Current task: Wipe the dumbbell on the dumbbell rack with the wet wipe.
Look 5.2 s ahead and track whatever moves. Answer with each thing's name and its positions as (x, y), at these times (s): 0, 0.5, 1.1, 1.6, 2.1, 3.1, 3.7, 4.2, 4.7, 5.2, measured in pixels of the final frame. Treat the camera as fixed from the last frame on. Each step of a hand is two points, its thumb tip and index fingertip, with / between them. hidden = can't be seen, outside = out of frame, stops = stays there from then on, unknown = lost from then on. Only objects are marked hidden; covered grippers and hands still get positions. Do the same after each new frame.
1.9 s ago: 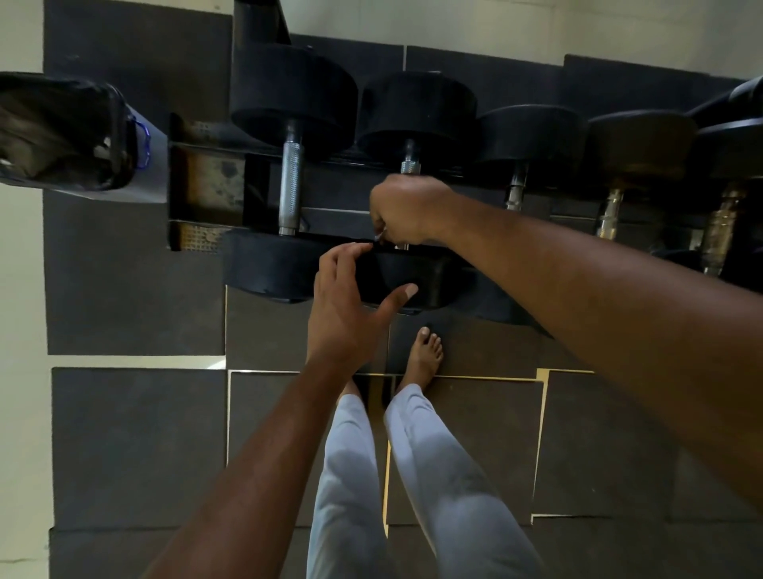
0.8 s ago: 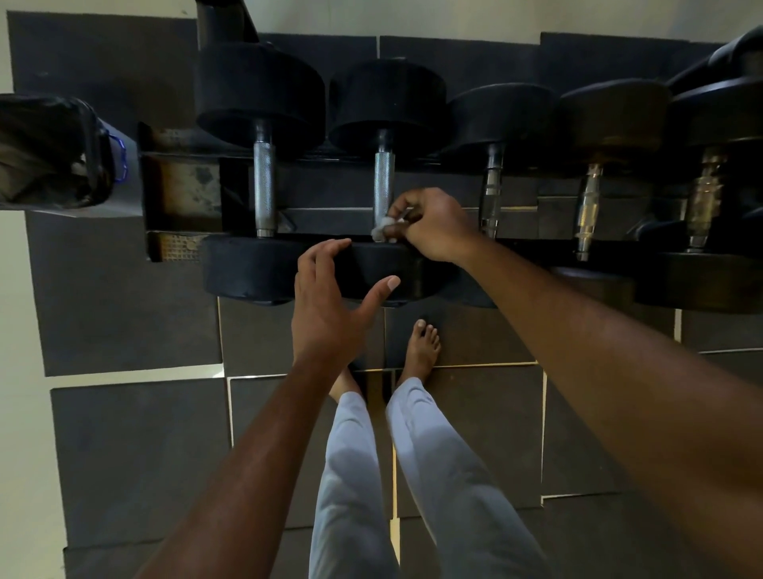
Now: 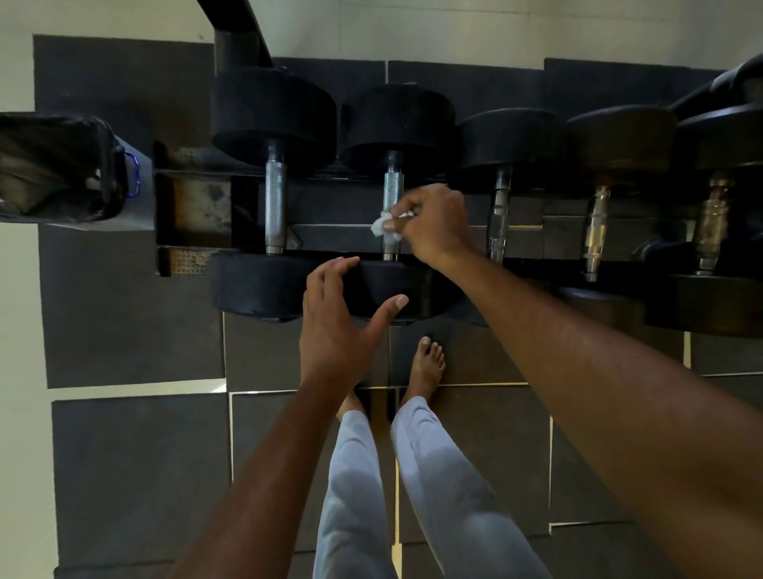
crumpled white wet wipe: (383, 224) (387, 173) (408, 179) (407, 216) (401, 240) (367, 221) (362, 254) (516, 237) (509, 250) (481, 260)
left hand: (401, 301)/(353, 260) (400, 301)/(352, 261) (402, 301)/(356, 261) (401, 301)/(355, 262) (400, 301)/(353, 263) (396, 307)/(343, 269) (388, 318)/(339, 275) (450, 286)/(412, 255) (524, 307)/(484, 278) (521, 313)/(473, 288)
right hand: (383, 228)/(391, 217) (391, 167)/(397, 168) (420, 187)/(413, 183) (400, 213)/(403, 222) (393, 245)/(406, 245) (365, 217)/(367, 213) (362, 254)/(361, 254) (526, 240)/(506, 230) (508, 261)/(501, 244) (478, 260)/(480, 253)

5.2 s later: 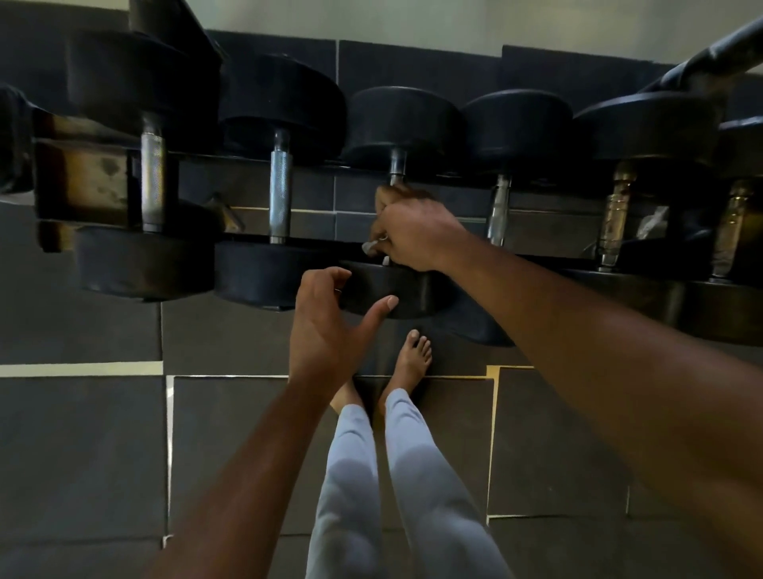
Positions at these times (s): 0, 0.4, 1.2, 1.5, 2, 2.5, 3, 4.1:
crumpled white wet wipe: (372, 247) (405, 256) (386, 249) (388, 239) (392, 175) (416, 180) (411, 181) (371, 171)
right hand: (367, 247)/(374, 240) (412, 259)/(407, 257) (380, 257)/(389, 248) (384, 247)/(391, 239) (394, 175)/(397, 171) (409, 184)/(410, 181) (403, 186)/(408, 182) (375, 176)/(374, 168)

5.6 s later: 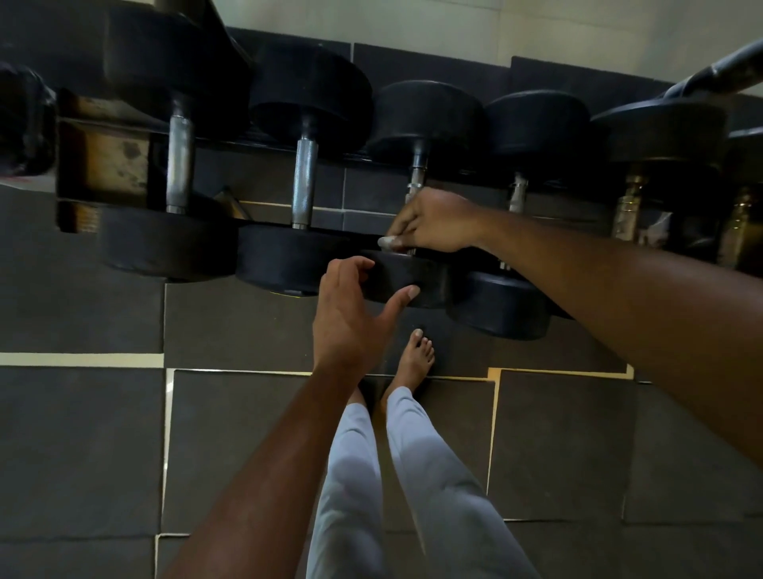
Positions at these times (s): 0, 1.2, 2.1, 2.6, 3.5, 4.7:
crumpled white wet wipe: (389, 242) (509, 255) (502, 260) (512, 255) (508, 226) (528, 197)
left hand: (414, 292)/(371, 264) (527, 304)/(491, 274) stops
right hand: (388, 244)/(388, 243) (522, 266)/(508, 250) (519, 266)/(509, 256) (516, 257)/(515, 254) (512, 233)/(516, 222) (528, 188)/(528, 187)

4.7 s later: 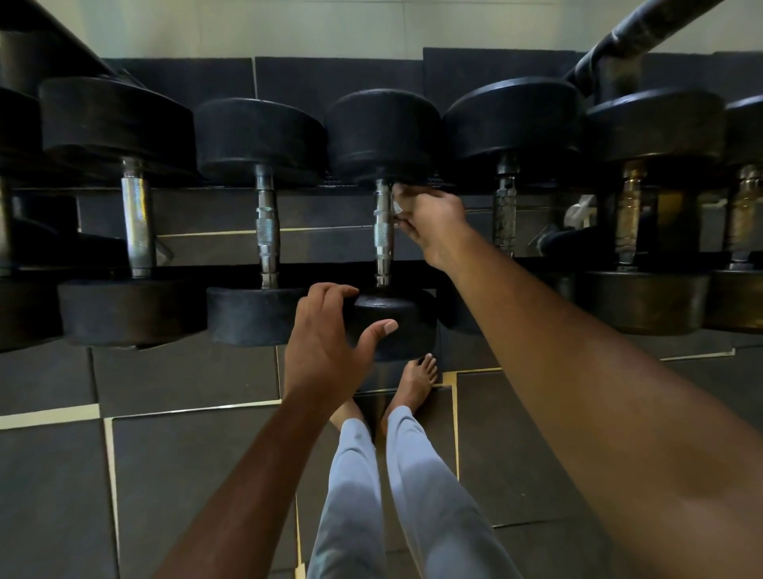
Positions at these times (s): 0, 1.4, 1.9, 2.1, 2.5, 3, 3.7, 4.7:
crumpled white wet wipe: (397, 203) (373, 224) (352, 202) (357, 216) (363, 260) (357, 280) (496, 237) (494, 253)
left hand: (390, 323)/(352, 291) (389, 322)/(352, 293) (388, 323)/(353, 294) (386, 329)/(350, 300) (384, 333)/(351, 303) (383, 333)/(347, 301) (483, 306)/(437, 275) (566, 294)/(489, 266)
right hand: (393, 193)/(396, 192) (378, 229)/(383, 222) (363, 195)/(361, 192) (368, 207)/(356, 206) (362, 256)/(360, 250) (364, 276)/(360, 278) (516, 243)/(501, 222) (492, 252)/(490, 246)

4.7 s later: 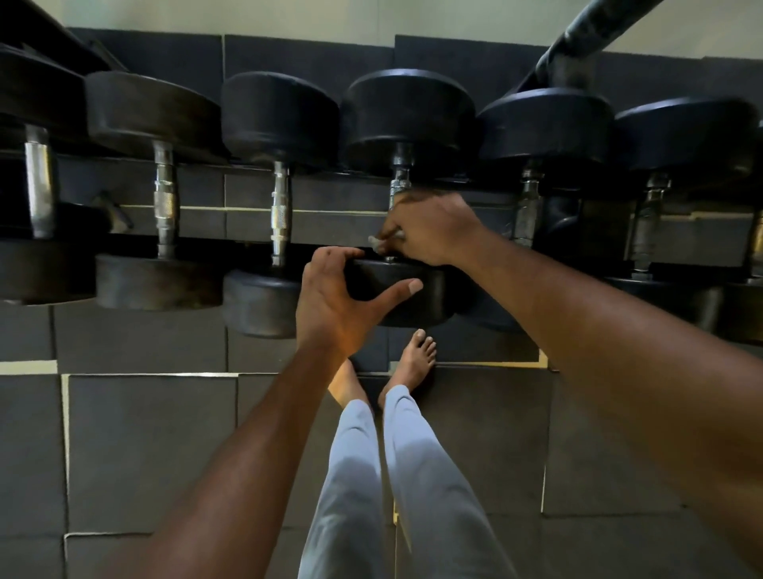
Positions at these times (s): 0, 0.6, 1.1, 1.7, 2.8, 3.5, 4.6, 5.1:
crumpled white wet wipe: (380, 242) (394, 240) (415, 243) (393, 235) (419, 179) (417, 202) (379, 176) (376, 194)
left hand: (416, 285)/(363, 254) (416, 283)/(363, 254) (416, 285)/(365, 255) (416, 286)/(364, 255) (416, 284)/(365, 253) (416, 287)/(365, 255) (412, 288)/(364, 256) (403, 296)/(359, 255)
right hand: (374, 241)/(380, 235) (400, 248)/(407, 240) (418, 252)/(413, 246) (408, 246)/(401, 242) (407, 179)/(418, 187) (407, 198)/(413, 213) (380, 183)/(387, 178) (379, 188)/(386, 185)

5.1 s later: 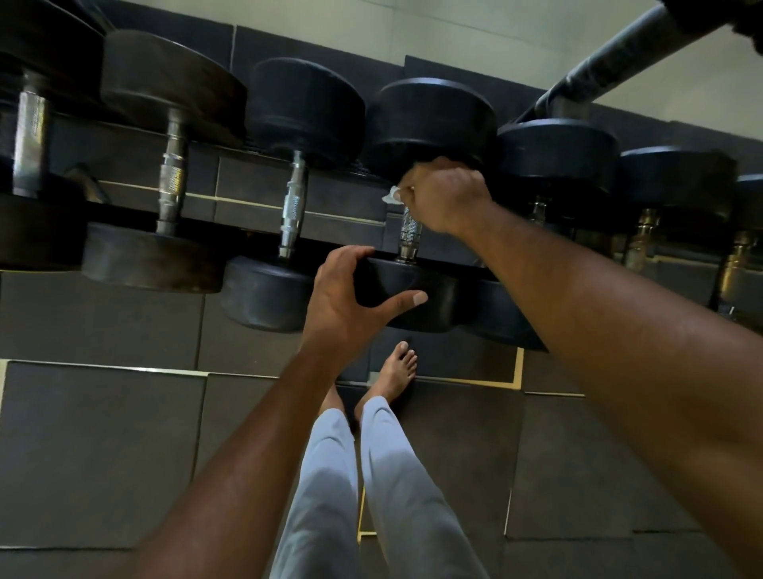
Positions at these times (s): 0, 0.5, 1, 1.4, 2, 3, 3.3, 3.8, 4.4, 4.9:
crumpled white wet wipe: (393, 197) (389, 238) (390, 252) (448, 231) (557, 253) (529, 268) (522, 272) (528, 275) (523, 275) (537, 207)
left hand: (420, 299)/(376, 254) (414, 301)/(370, 249) (416, 299)/(371, 251) (419, 299)/(372, 251) (525, 292)/(503, 271) (547, 309)/(507, 284) stops
right hand: (398, 192)/(403, 190) (396, 231)/(407, 231) (396, 247)/(397, 259) (457, 223)/(454, 234) (567, 249)/(563, 248) (512, 257)/(502, 233) (532, 273)/(524, 266) (535, 283)/(528, 275) (534, 279)/(530, 269) (551, 207)/(547, 205)

